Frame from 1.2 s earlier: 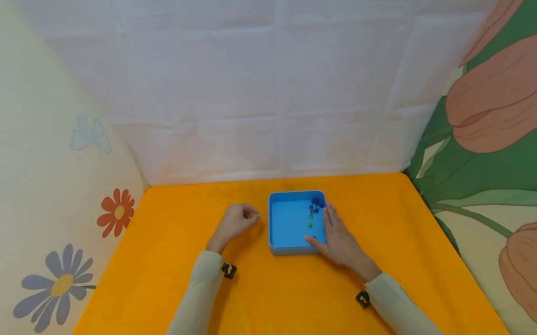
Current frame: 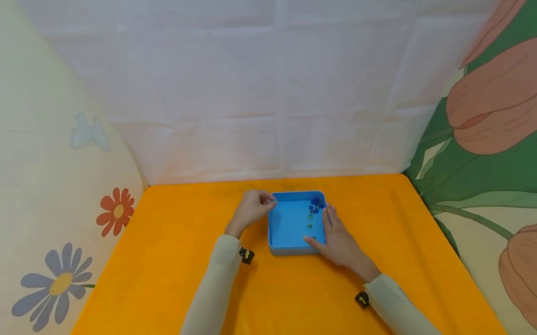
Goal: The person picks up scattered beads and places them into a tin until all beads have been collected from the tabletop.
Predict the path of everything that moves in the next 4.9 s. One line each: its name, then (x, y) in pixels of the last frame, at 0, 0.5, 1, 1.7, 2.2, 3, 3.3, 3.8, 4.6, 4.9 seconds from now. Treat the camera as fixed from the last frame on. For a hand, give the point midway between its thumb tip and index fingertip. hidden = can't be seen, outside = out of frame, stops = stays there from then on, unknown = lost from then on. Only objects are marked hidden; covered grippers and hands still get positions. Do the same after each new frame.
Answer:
small green glass bead: (275, 202) (283, 199) (291, 196) (297, 197) (300, 198) (307, 213) stops
left hand: (267, 203) (275, 199) (283, 196) (289, 196) (292, 198) (293, 197) (291, 195) (284, 200) (245, 216) (239, 224)

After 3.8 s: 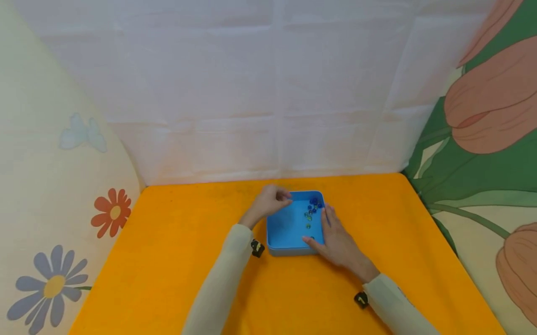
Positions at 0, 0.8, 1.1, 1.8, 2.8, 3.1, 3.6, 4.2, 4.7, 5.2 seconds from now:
small dark glass bead: (245, 225) (245, 225) (245, 225) (247, 226) (247, 226) (247, 227) (250, 223) (259, 210) (271, 201) (282, 198)
left hand: (283, 200) (244, 217) (237, 225) (237, 228) (237, 229) (238, 230) (240, 225) (251, 212) (264, 203) (273, 199)

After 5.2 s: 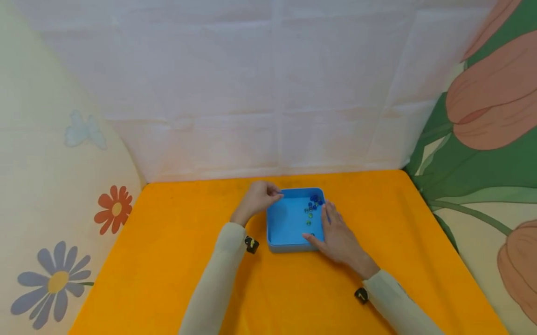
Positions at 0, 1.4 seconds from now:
small dark glass bead: (282, 195) (299, 196)
left hand: (273, 196) (290, 196)

